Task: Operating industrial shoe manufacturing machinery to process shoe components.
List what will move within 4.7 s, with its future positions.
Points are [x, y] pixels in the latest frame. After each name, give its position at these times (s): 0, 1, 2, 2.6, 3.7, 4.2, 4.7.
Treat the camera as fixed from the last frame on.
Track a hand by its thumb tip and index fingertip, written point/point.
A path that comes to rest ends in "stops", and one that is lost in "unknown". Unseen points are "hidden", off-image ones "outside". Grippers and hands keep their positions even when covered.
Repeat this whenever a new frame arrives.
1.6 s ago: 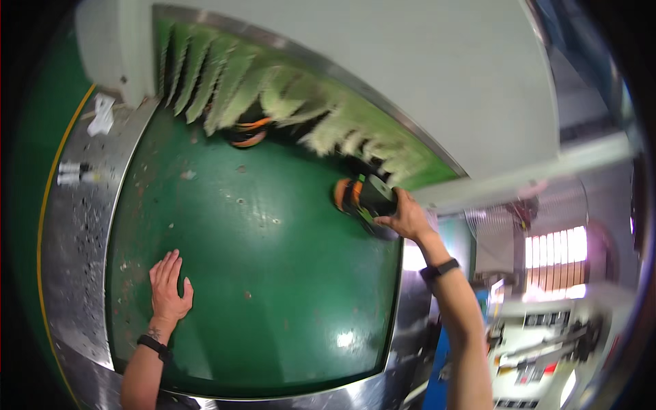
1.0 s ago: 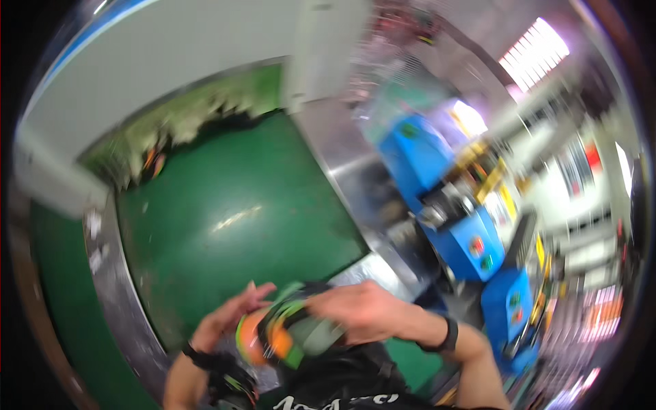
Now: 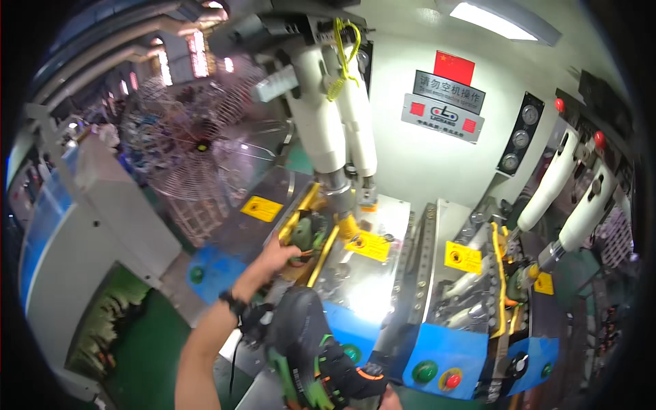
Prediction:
black, green and orange sneaker: [320, 359] [312, 235] [299, 227] [305, 236] stops
black, green and orange sneaker: [306, 236] [193, 357] [249, 399] [262, 391] outside stops
black, green and orange sneaker: [96, 367] [96, 367] [96, 367] [96, 367] [96, 367] [105, 369] outside
left hand: [291, 254]/[282, 233] [187, 390]/[192, 385] outside/[248, 404] outside/[256, 396] outside outside outside/[157, 409]
right hand: outside/[348, 383] [325, 219]/[333, 216] [300, 219]/[319, 197] [345, 378]/[353, 345] outside [110, 365]/[105, 351] outside

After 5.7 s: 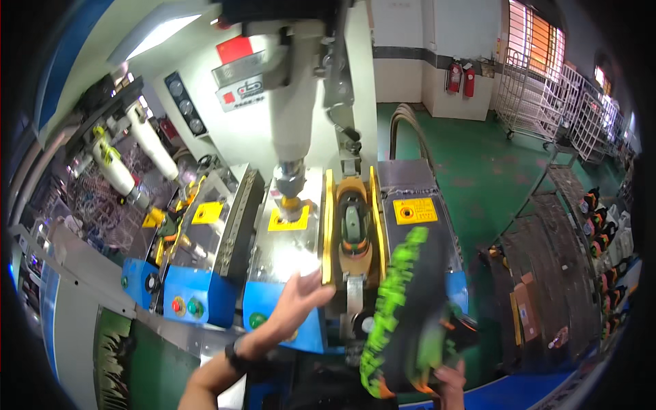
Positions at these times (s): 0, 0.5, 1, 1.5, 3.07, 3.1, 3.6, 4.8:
black, green and orange sneaker: [415, 318] [445, 318] [360, 228] [341, 221] hidden hidden hidden hidden
black, green and orange sneaker: [354, 223] [345, 220] [224, 363] hidden outside outside outside hidden
left hand: [327, 293]/[313, 265] [334, 211]/[329, 197] [224, 405]/[224, 369] [259, 387]/[253, 372] outside outside outside unknown
right hand: [423, 369]/[430, 334] [448, 327]/[454, 303] [371, 217]/[368, 217] [349, 225]/[360, 212] outside outside outside unknown

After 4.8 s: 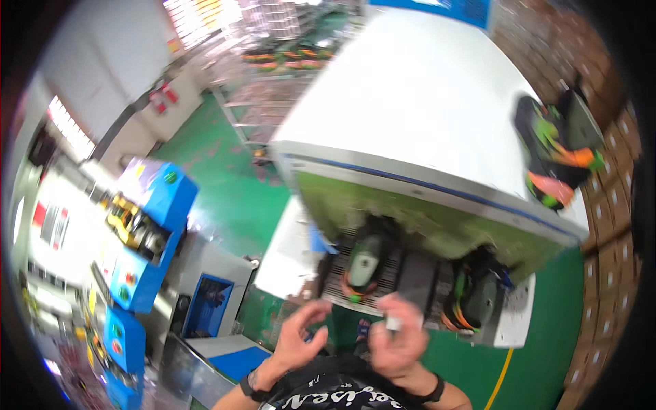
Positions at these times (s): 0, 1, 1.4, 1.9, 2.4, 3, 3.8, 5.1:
black, green and orange sneaker: [105, 329] [105, 329] [105, 329] [105, 329] [105, 329] [107, 336] outside [140, 387]
black, green and orange sneaker: outside outside outside outside [151, 381] [119, 339] [117, 328] [98, 329]
left hand: [327, 331]/[323, 301] outside outside outside [151, 393]/[153, 391] [106, 336]/[102, 331] outside [143, 387]/[143, 391]
right hand: [387, 333]/[394, 317] outside outside outside [147, 369]/[144, 361] [119, 340]/[121, 325] [107, 331]/[106, 320] [124, 382]/[115, 377]

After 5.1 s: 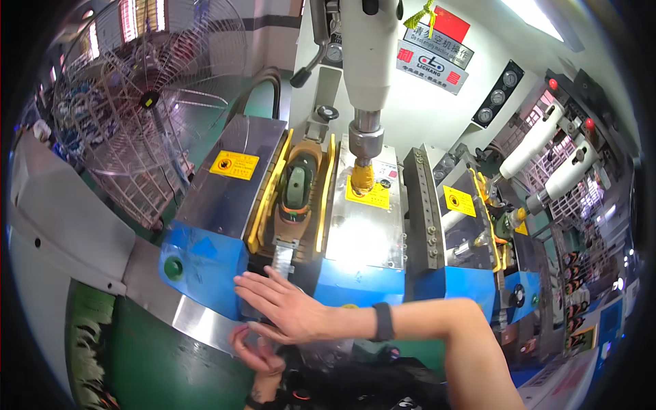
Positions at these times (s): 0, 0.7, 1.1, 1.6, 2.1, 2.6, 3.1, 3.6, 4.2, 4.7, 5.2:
black, green and orange sneaker: [299, 384] outside outside outside outside stops
black, green and orange sneaker: [504, 225] [504, 225] [504, 225] [504, 225] [504, 225] [504, 225] [504, 225] [489, 229] [534, 281] [392, 404] [394, 386]
black, green and orange sneaker: [106, 398] [106, 398] [106, 398] [106, 398] outside outside [421, 399] [531, 306] [524, 286] [471, 228] [488, 228]
left hand: [267, 342]/[245, 327] outside outside outside outside outside outside/[397, 391] [486, 230]/[477, 221] [516, 305]/[494, 273] outside outside/[360, 409]
right hand: [260, 321]/[250, 285] [400, 378]/[389, 368] [364, 408]/[354, 402] outside outside/[124, 407] outside [459, 406]/[446, 379] [532, 338]/[525, 328] [535, 302]/[526, 288] [477, 226]/[480, 218] [490, 235]/[499, 221]

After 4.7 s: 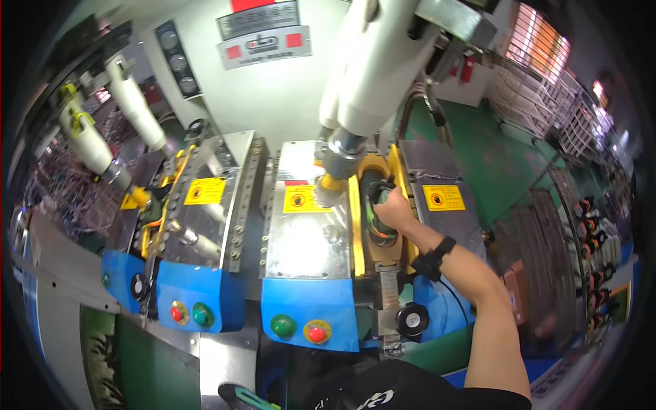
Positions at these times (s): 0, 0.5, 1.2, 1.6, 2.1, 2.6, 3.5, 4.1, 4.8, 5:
black, green and orange sneaker: [249, 399] [254, 382] outside outside outside hidden hidden hidden hidden hidden
left hand: outside [248, 408]/[242, 397] outside outside outside outside unknown
right hand: [384, 204]/[396, 193] [386, 215]/[405, 193] [266, 409]/[252, 387] outside/[245, 401] outside outside unknown

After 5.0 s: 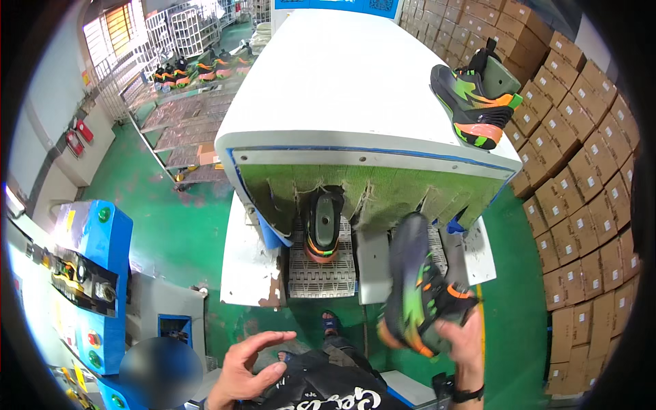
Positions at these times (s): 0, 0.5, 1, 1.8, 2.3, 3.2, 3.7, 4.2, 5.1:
black, green and orange sneaker: [420, 292] [437, 235] [395, 284] hidden hidden hidden hidden hidden hidden
left hand: [284, 367]/[281, 332] [286, 362]/[280, 339] [249, 404]/[233, 390] outside outside/[102, 408] outside outside outside [187, 409]/[184, 409]
right hand: [435, 321]/[443, 286] [443, 229]/[458, 209] [231, 409]/[216, 407] [158, 391]/[156, 393] [158, 365]/[159, 362] [172, 374]/[174, 378] [193, 403]/[193, 407] [179, 402]/[178, 403] [73, 256]/[76, 247]

